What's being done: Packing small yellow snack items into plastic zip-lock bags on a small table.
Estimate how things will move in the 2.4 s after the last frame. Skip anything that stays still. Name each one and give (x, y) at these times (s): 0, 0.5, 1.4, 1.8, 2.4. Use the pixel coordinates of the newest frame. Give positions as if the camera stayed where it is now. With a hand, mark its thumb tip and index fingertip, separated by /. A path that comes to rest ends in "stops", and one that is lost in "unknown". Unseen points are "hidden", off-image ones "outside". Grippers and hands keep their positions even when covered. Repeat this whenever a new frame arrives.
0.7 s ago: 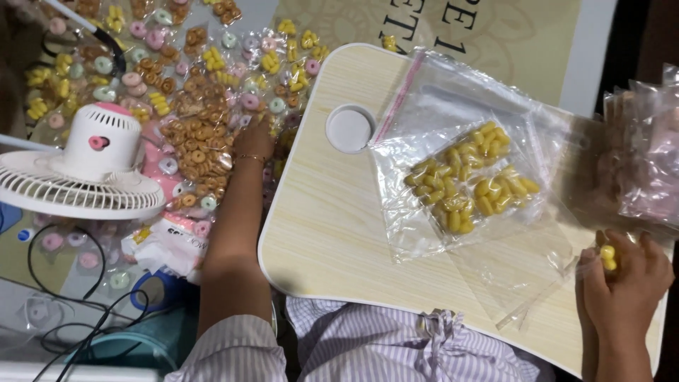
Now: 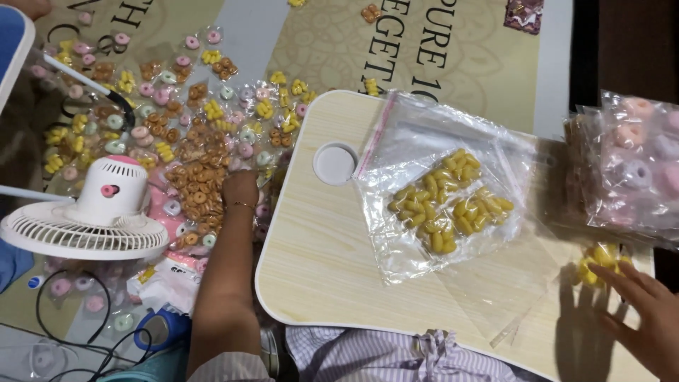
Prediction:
small clear packet of yellow snacks: (601, 264) (594, 266) (578, 271) stops
left hand: (245, 187)/(256, 182) (244, 195)/(261, 187) (229, 139)/(231, 139) (275, 167)/(254, 153) (268, 168)/(271, 166)
right hand: (592, 304)/(595, 259) (333, 97)/(266, 24) (562, 249)/(546, 199) (566, 250)/(551, 202) (563, 257)/(548, 211)

